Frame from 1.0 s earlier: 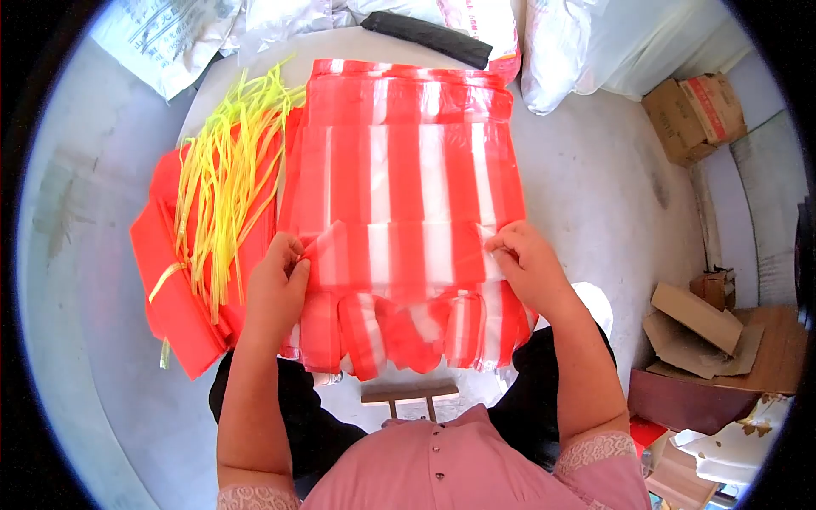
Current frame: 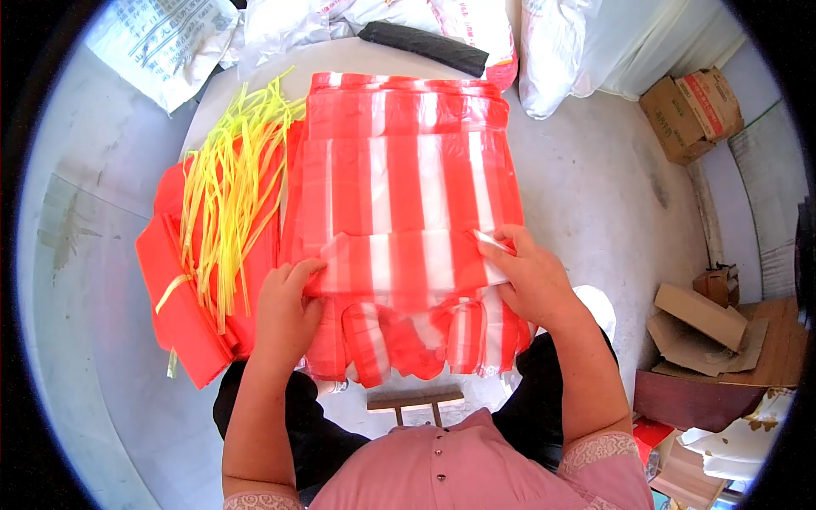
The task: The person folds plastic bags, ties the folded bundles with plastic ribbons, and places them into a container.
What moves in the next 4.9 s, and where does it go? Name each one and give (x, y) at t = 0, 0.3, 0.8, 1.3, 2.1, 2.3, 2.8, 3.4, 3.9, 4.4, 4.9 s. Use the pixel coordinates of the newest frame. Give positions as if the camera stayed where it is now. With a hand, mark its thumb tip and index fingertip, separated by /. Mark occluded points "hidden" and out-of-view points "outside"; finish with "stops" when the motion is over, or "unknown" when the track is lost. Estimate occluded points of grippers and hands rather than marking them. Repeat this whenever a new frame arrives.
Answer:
left hand: (313, 303)/(316, 265) (314, 300)/(321, 259) (300, 297)/(312, 271) (301, 280)/(305, 280) (308, 246)/(302, 251) (310, 244)/(303, 248) (331, 260)/(315, 229) (361, 293)/(371, 244) (323, 288)/(336, 250) (317, 235)/(305, 217) (385, 265)/(394, 225)
right hand: (503, 283)/(485, 246) (505, 282)/(486, 248) (513, 272)/(495, 254) (515, 256)/(512, 252) (503, 235)/(499, 225) (502, 234)/(498, 218) (501, 237)/(496, 222) (465, 282)/(446, 234) (499, 255)/(476, 229) (492, 201)/(497, 175) (438, 248)/(414, 219)

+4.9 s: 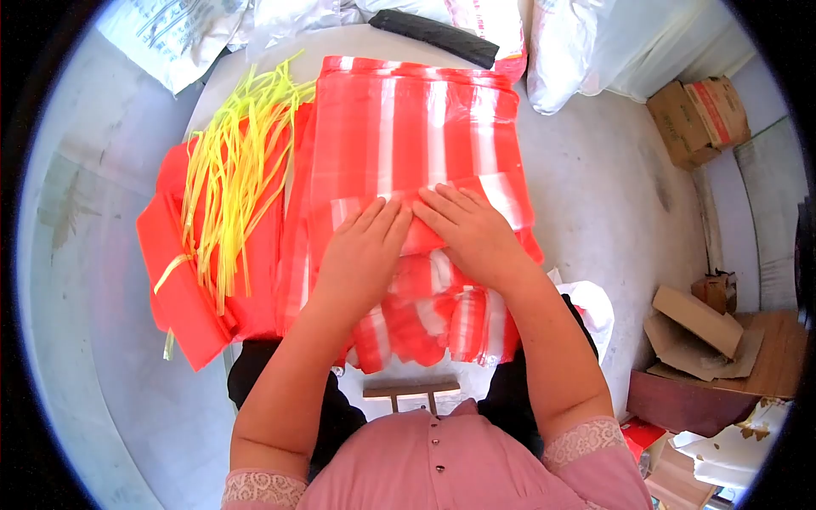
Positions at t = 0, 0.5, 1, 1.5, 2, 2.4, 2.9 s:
red-and-white striped plastic bag bundle: (421, 219) (429, 207) (440, 224) (449, 229) (449, 228) (445, 239) (467, 247)
yellow plastic ribbon: hidden hidden hidden hidden hidden (338, 184) (353, 225)
left hand: (389, 248)/(401, 209) (343, 242)/(348, 215) (438, 297)/(408, 233) (351, 253)/(342, 220) (266, 251)/(252, 250) (383, 237)/(430, 268) (450, 282)/(435, 235)
right hand: (444, 235)/(422, 204) (519, 210)/(511, 178) (437, 219)/(484, 162) (437, 228)/(474, 164) (440, 224)/(477, 165) (443, 223)/(468, 176) (467, 245)/(498, 181)

